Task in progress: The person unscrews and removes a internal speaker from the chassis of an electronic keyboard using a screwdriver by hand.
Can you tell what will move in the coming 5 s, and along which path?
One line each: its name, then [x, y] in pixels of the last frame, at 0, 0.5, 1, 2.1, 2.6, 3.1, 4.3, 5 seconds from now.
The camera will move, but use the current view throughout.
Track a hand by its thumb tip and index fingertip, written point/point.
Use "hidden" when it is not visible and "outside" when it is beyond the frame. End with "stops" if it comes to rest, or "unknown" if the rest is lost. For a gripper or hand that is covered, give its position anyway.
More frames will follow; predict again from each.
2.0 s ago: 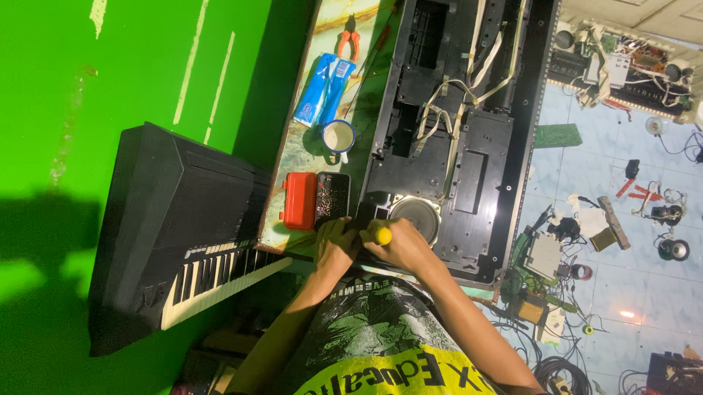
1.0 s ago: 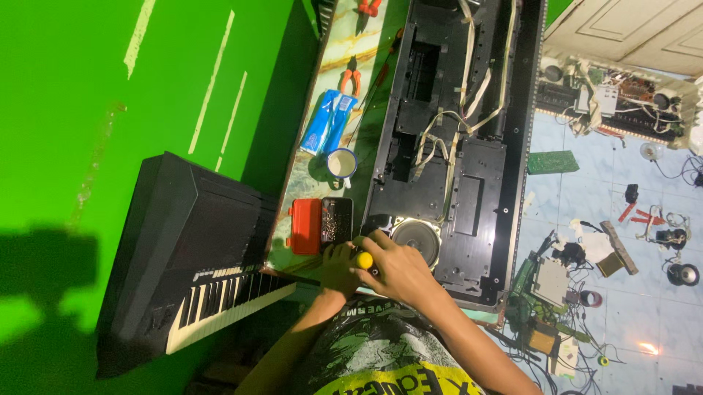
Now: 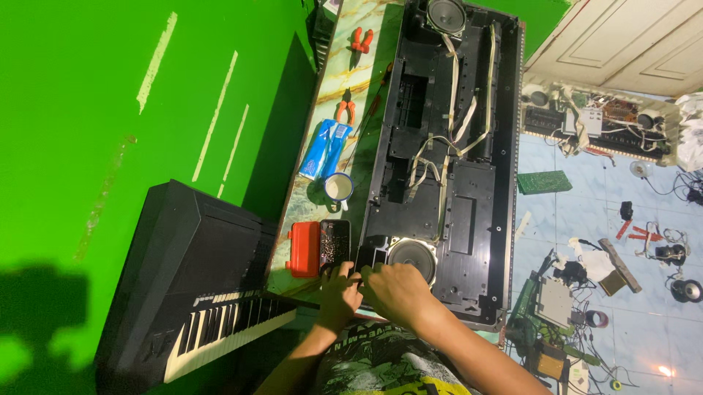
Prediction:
right hand: [374, 292]/[385, 292] [370, 289]/[379, 285] [372, 287]/[375, 275] [374, 296]/[373, 273] [367, 300]/[347, 280] [368, 281]/[364, 267] [365, 282]/[360, 261] [351, 287]/[362, 274]

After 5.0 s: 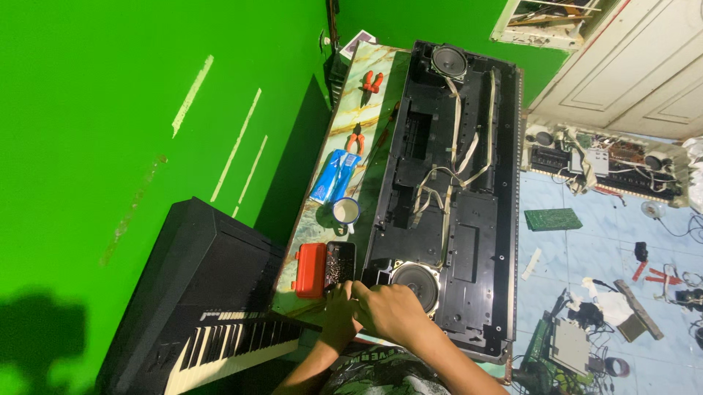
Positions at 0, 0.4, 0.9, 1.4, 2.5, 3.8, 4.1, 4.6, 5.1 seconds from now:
right hand: [354, 307]/[365, 295] [360, 304]/[362, 287] [360, 309]/[364, 287] [365, 294]/[382, 285] [360, 314]/[359, 295] [357, 310]/[361, 294] [369, 316]/[359, 293] [372, 313]/[358, 286] [366, 308]/[367, 286]

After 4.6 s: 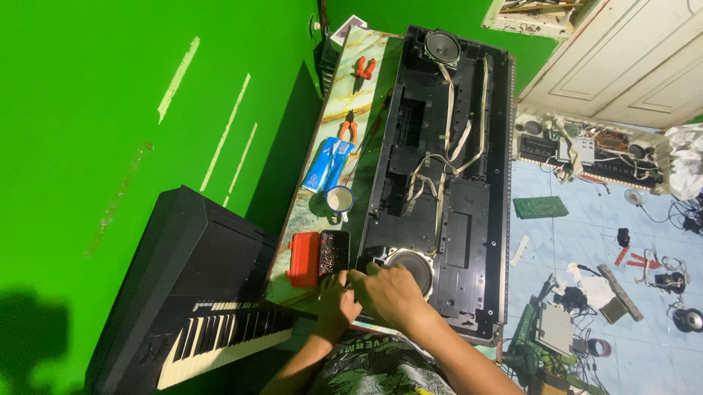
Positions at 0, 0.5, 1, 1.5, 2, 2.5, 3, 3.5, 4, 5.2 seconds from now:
right hand: [369, 296]/[354, 270] [363, 291]/[363, 270] [357, 313]/[343, 275] [369, 291]/[358, 271] [355, 306]/[343, 282] [355, 298]/[360, 286] [353, 300]/[355, 275] [355, 296]/[357, 278] [348, 296]/[362, 275] [368, 287]/[354, 258]

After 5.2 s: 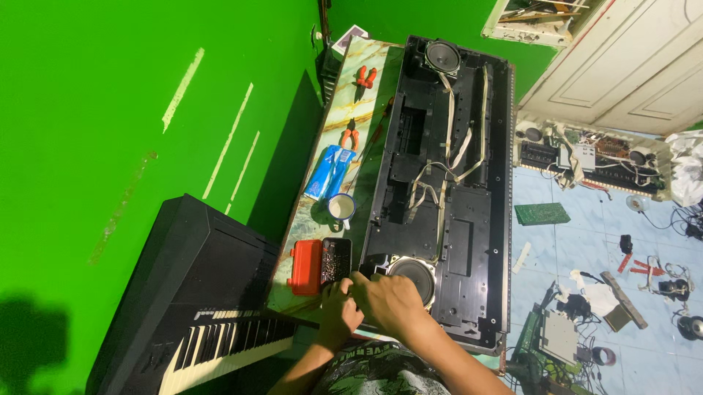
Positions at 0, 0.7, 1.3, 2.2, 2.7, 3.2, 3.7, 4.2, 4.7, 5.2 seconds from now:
screwdriver with yellow-capped red handle: hidden hidden hidden [353, 301] [359, 301] [361, 297] [360, 296] [364, 292] hidden hidden
right hand: [369, 298]/[355, 268] [362, 299]/[354, 265] [358, 315]/[358, 292] [352, 316]/[357, 303] [351, 314]/[365, 299] [356, 311]/[367, 290] [349, 303]/[366, 287] [364, 297]/[366, 283] [363, 294]/[370, 287] [360, 310]/[355, 292]

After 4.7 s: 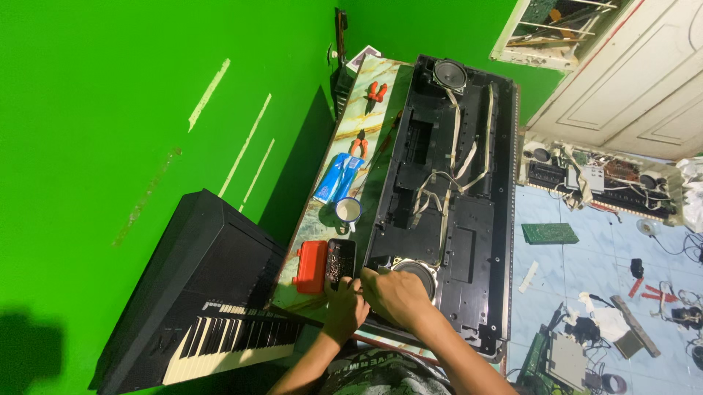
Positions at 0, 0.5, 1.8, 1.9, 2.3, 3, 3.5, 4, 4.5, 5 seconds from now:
screwdriver with yellow-capped red handle: hidden hidden [372, 284] [372, 284] [372, 286] [371, 285] [371, 287] [368, 286] [360, 276] [371, 232]
left hand: [368, 304]/[362, 298] [368, 303]/[367, 294] [368, 304]/[364, 298] [366, 310]/[360, 306] [368, 306]/[362, 300] [365, 310]/[362, 297] [366, 307]/[362, 301] [370, 309]/[363, 298] [347, 283]/[341, 281] [338, 275]/[335, 269]
right hand: [367, 288]/[374, 282] [363, 303]/[358, 285] [365, 297]/[378, 282] [368, 298]/[377, 280] [366, 298]/[373, 280] [363, 295]/[372, 287] [363, 299]/[374, 285] [358, 293]/[374, 286] [350, 282]/[356, 263] [359, 231]/[374, 237]

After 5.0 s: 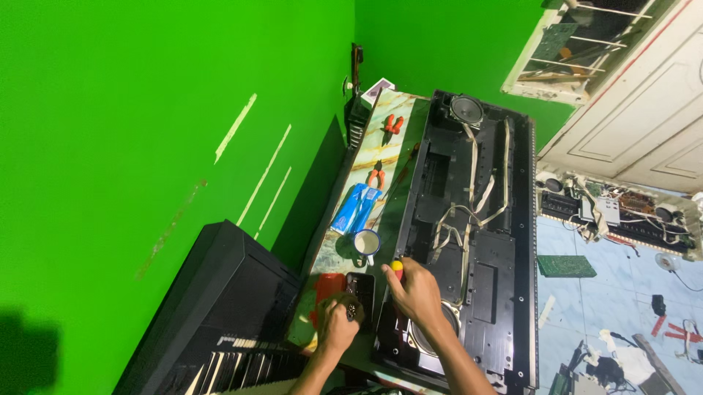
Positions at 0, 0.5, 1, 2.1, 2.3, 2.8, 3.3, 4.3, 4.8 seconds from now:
screwdriver with yellow-capped red handle: [397, 269] [389, 277] [385, 277] [417, 300] [434, 315] [485, 365] [512, 371] [508, 355] [509, 345]
left hand: [358, 310]/[354, 303] [355, 309]/[350, 298] [359, 303]/[357, 293] [394, 323]/[393, 313] [420, 346]/[417, 338] [473, 383]/[469, 374] [452, 362]/[454, 362] [450, 351]/[448, 345] [455, 342]/[454, 336]
right hand: [385, 268]/[400, 274] [379, 275]/[394, 285] [375, 276]/[390, 285] [405, 296]/[420, 304] [424, 316]/[434, 312] [469, 373]/[484, 367] [499, 376]/[503, 359] [498, 360]/[505, 345] [498, 350]/[502, 338]

